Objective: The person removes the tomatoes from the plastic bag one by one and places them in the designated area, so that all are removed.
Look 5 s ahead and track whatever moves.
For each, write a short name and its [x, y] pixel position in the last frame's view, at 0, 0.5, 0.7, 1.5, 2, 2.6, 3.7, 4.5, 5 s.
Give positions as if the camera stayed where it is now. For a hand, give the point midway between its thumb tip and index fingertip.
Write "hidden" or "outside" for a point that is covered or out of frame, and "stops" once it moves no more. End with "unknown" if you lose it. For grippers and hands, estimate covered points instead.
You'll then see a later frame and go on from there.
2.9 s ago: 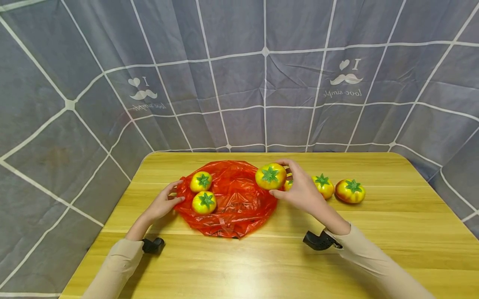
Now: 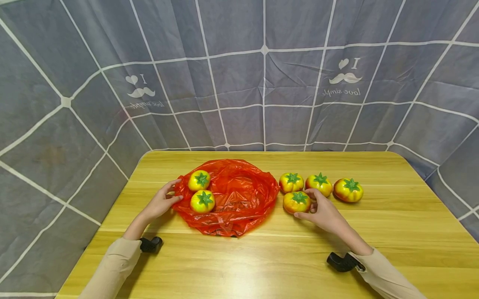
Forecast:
right hand: [298, 203] [297, 203] [299, 203] [306, 199] [298, 192] [277, 192] [235, 191] [218, 191] [208, 193]

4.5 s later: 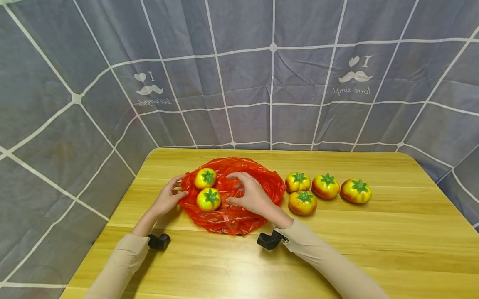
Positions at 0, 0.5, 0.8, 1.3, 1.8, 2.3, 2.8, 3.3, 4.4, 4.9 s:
yellow-red tomato: [209, 199] [209, 199] [209, 199] [209, 199] [207, 199] [207, 200] [206, 201] [207, 200] [212, 200] [219, 199]
right hand: [224, 189] [214, 191] [210, 193] [207, 196] [205, 198] [205, 200] [204, 200] [204, 200] [210, 199] [216, 198]

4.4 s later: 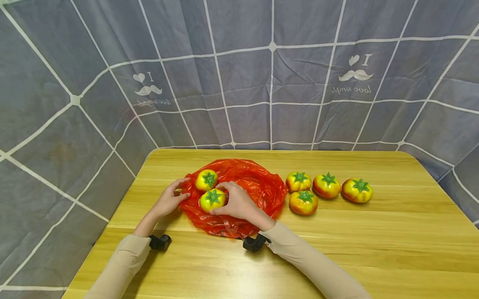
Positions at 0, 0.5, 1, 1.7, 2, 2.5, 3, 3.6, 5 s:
yellow-red tomato: [213, 200] [219, 199] [229, 198] [243, 192] [250, 190] [262, 190] [277, 188] [299, 187] [331, 197]
right hand: [210, 200] [216, 199] [226, 198] [240, 192] [247, 190] [258, 189] [275, 189] [297, 188] [330, 196]

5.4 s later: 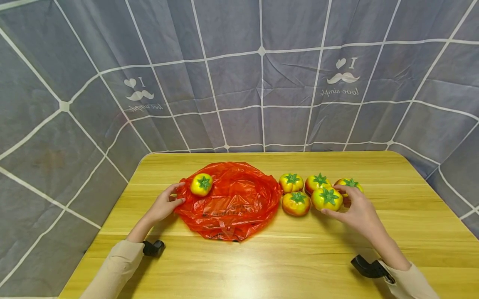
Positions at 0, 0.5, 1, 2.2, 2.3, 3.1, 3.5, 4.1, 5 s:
right hand: [327, 199] [325, 206] [324, 208] [326, 203] [327, 201] [319, 194] [301, 187] [271, 181] [235, 176]

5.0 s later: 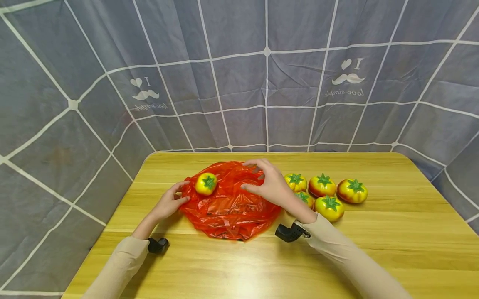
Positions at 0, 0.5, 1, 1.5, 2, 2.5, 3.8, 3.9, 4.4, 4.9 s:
yellow-red tomato: [206, 184] [206, 184] [206, 184] [206, 184] [206, 184] [206, 184] [205, 186] [205, 186] [209, 188] [215, 190]
right hand: [240, 176] [224, 174] [214, 177] [210, 176] [207, 177] [205, 182] [204, 186] [204, 186] [208, 187] [214, 190]

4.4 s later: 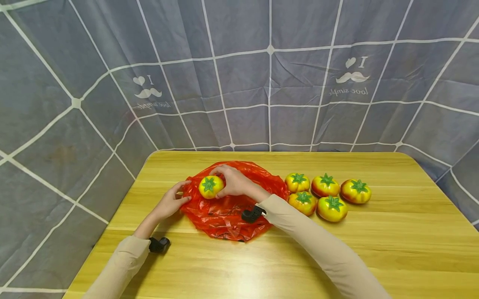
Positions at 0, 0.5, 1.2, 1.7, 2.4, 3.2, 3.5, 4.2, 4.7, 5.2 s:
yellow-red tomato: [211, 187] [217, 189] [233, 185] [245, 187] [265, 188] [293, 184] [304, 185] [331, 187] [347, 195] [360, 202]
right hand: [210, 186] [216, 189] [233, 187] [244, 187] [264, 188] [293, 186] [306, 186] [333, 187] [347, 195] [361, 203]

